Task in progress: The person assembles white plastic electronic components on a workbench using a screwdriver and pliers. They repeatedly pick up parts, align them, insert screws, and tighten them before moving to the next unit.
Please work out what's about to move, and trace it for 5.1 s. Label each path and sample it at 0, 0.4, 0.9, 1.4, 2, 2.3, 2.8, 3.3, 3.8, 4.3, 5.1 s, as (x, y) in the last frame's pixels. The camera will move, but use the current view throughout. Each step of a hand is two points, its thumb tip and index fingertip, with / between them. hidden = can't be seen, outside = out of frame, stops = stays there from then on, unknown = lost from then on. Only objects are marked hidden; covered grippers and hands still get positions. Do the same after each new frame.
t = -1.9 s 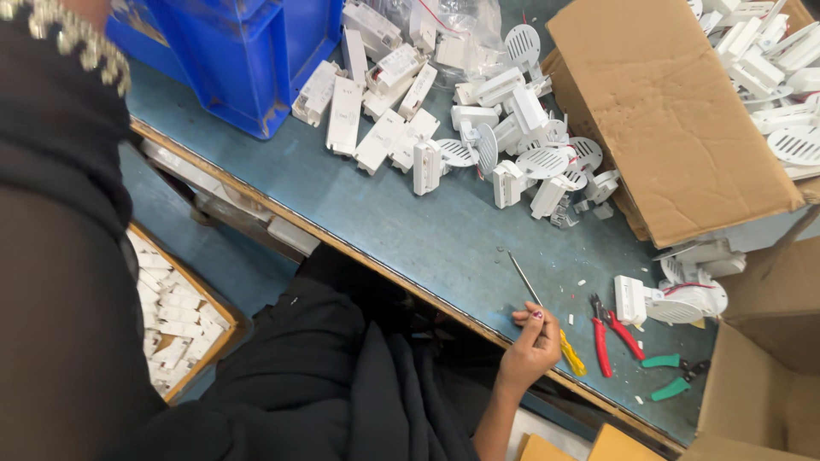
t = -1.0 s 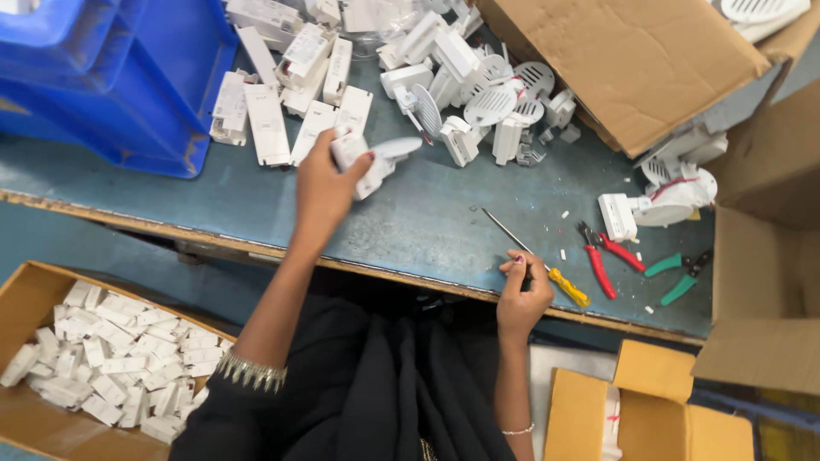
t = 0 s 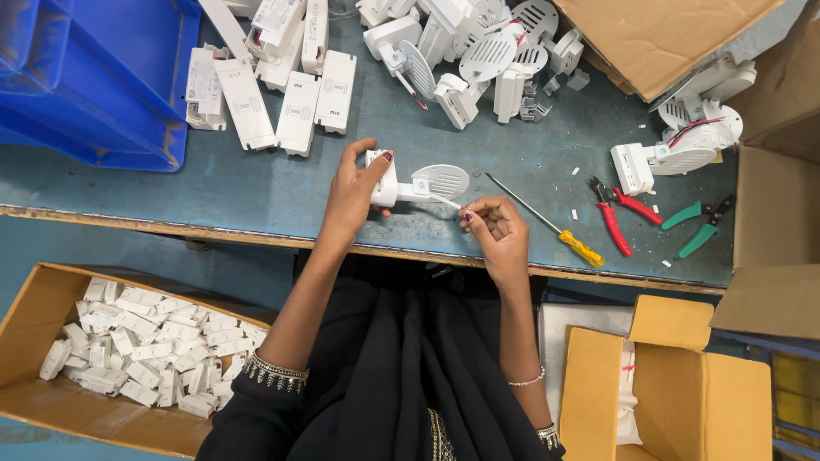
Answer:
left hand: (387, 157)/(376, 141) (388, 162)/(372, 130) (443, 234)/(449, 215) (443, 214)/(458, 203) (441, 222)/(456, 206) (442, 220)/(452, 214) (456, 215)/(462, 211) (459, 212)/(465, 205) (460, 213)/(464, 207) stops
right hand: (470, 214)/(471, 208) (467, 219)/(469, 217) (465, 214)/(475, 202) (475, 213)/(495, 215) (462, 216)/(475, 200) (468, 219)/(500, 210) (476, 217)/(509, 208) (475, 221)/(498, 201) (474, 217)/(474, 213) (474, 224)/(470, 220) (476, 224)/(476, 216)

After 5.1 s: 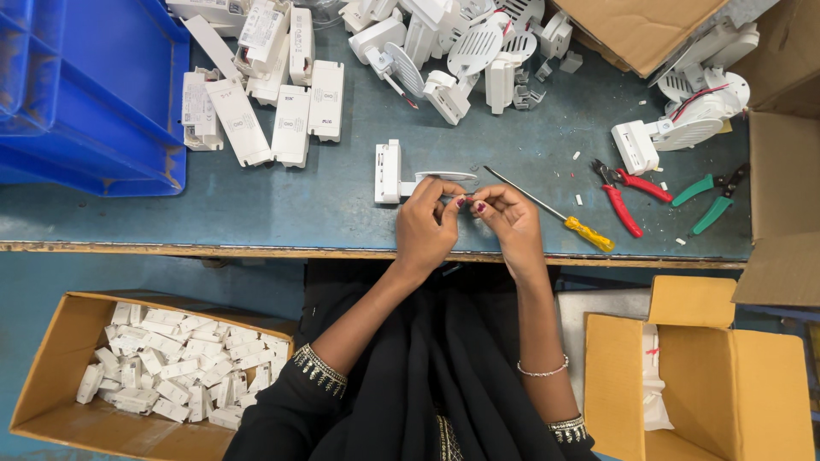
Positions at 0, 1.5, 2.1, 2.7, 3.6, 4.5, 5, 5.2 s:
white rectangular LED driver: (327, 100) (327, 100) (327, 100) (327, 100) (327, 100) (330, 94) (503, 114) (540, 202)
left hand: (459, 200)/(459, 195) (457, 201)/(456, 194) (458, 201)/(456, 195) (459, 201)/(457, 195) (455, 198)/(455, 192) (464, 216)/(459, 194) (453, 207)/(449, 200) (449, 207)/(447, 197)
right hand: (477, 206)/(476, 198) (481, 204)/(476, 196) (475, 208)/(473, 202) (484, 204)/(482, 194) (476, 206)/(478, 206) (323, 141)/(308, 79) (542, 111)/(530, 97) (577, 189)/(570, 184)

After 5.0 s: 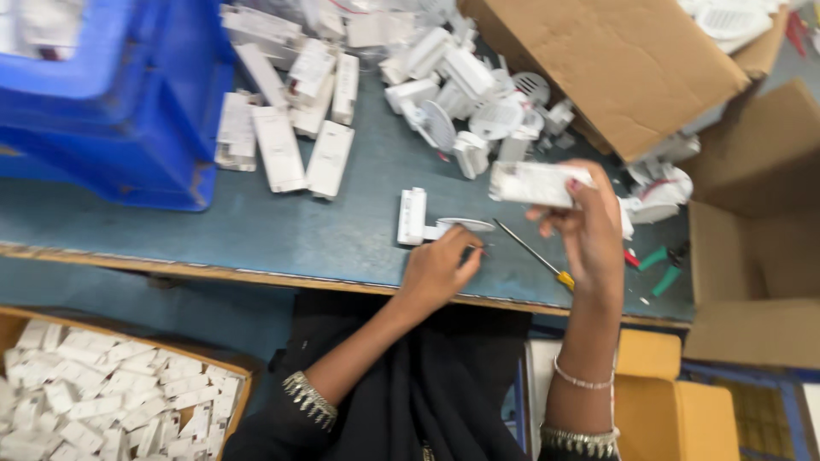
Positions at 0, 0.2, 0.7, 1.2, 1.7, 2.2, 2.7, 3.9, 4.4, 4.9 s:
white rectangular LED driver: (541, 183) (550, 257) (511, 278) stops
yellow-handled screwdriver: (538, 257) (538, 257) (542, 265) (588, 267) (675, 280) (647, 302) (596, 282) (573, 273) (577, 280) (573, 271)
right hand: (571, 186)/(559, 173) (576, 248)/(569, 244) (533, 276)/(542, 265) (611, 288)/(630, 267) (742, 309)/(738, 307) (774, 298)/(697, 317) (715, 275)/(664, 310) (656, 254)/(636, 292) (681, 262)/(647, 303) (665, 245)/(639, 290)

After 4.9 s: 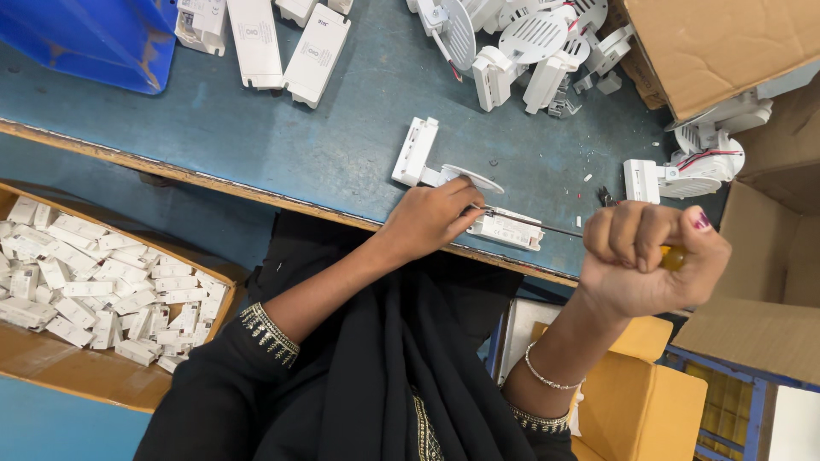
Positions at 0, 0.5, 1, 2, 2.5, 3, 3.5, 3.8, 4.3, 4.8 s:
right hand: (705, 223)/(653, 270) (706, 221)/(652, 268) (710, 228)/(658, 275) (676, 224)/(641, 274) (679, 226)/(645, 274) (672, 230)/(629, 277) (668, 225)/(628, 272) (671, 225)/(626, 272) (670, 227)/(628, 273) (658, 224)/(616, 268)

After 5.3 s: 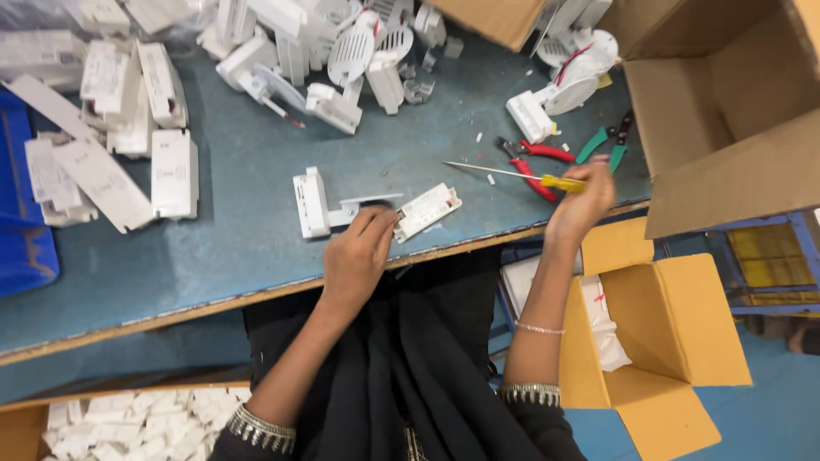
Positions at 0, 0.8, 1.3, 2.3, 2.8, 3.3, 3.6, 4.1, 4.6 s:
white rectangular LED driver: (427, 211) (424, 222) (425, 222) (425, 222) (425, 222) (420, 225) (417, 228) stops
yellow-handled screwdriver: (519, 175) (454, 165) stops
small white plastic terminal cover: hidden hidden (435, 92) (437, 172) (405, 218) (401, 221) (398, 224) stops
left hand: (393, 224)/(393, 214) (387, 228)/(388, 217) (383, 230)/(386, 213) (357, 226)/(331, 200) (373, 237)/(376, 212) (374, 237)/(376, 223) stops
right hand: (602, 162)/(581, 177) (426, 218)/(428, 197) (436, 100)/(436, 90) (443, 188)/(434, 164) (412, 233)/(401, 209) (408, 231)/(399, 211) stops

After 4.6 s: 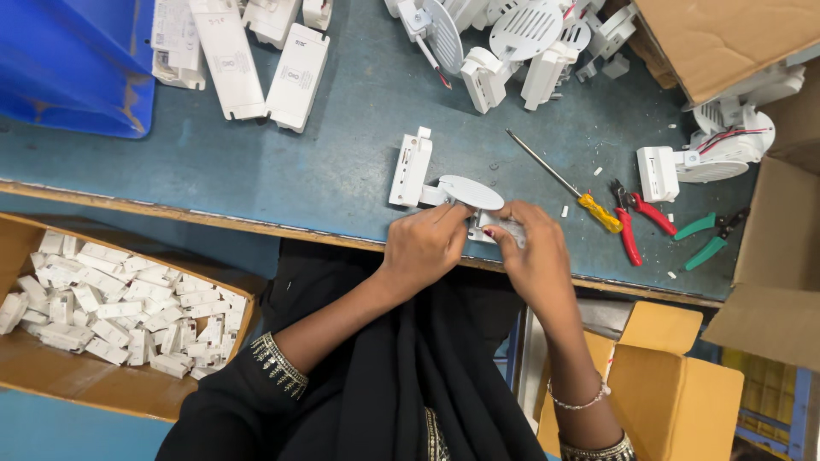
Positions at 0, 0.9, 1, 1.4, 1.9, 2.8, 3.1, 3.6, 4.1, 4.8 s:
white light fixture with slotted disc: (432, 182) (436, 187) (437, 187) (442, 187) (442, 187) (445, 181) (422, 98) hidden hidden hidden
white rectangular LED driver: (500, 230) (509, 229) (510, 229) (514, 232) (515, 233) (534, 228) outside hidden hidden hidden
small white plastic terminal cover: (484, 220) (496, 224) (498, 224) (500, 228) (500, 229) (506, 225) hidden hidden hidden hidden
left hand: (459, 221)/(471, 209) (487, 238)/(499, 209) (488, 236)/(500, 209) (490, 236)/(498, 213) (493, 240)/(495, 217) (495, 233)/(506, 202) outside unknown
right hand: (491, 229)/(499, 211) (493, 248)/(513, 218) (496, 249)/(513, 219) (497, 248)/(514, 224) (494, 244)/(514, 223) (553, 248)/(562, 217) (598, 216)/(579, 209) (571, 208)/(558, 207) (568, 200)/(554, 199) (564, 202)/(551, 200)

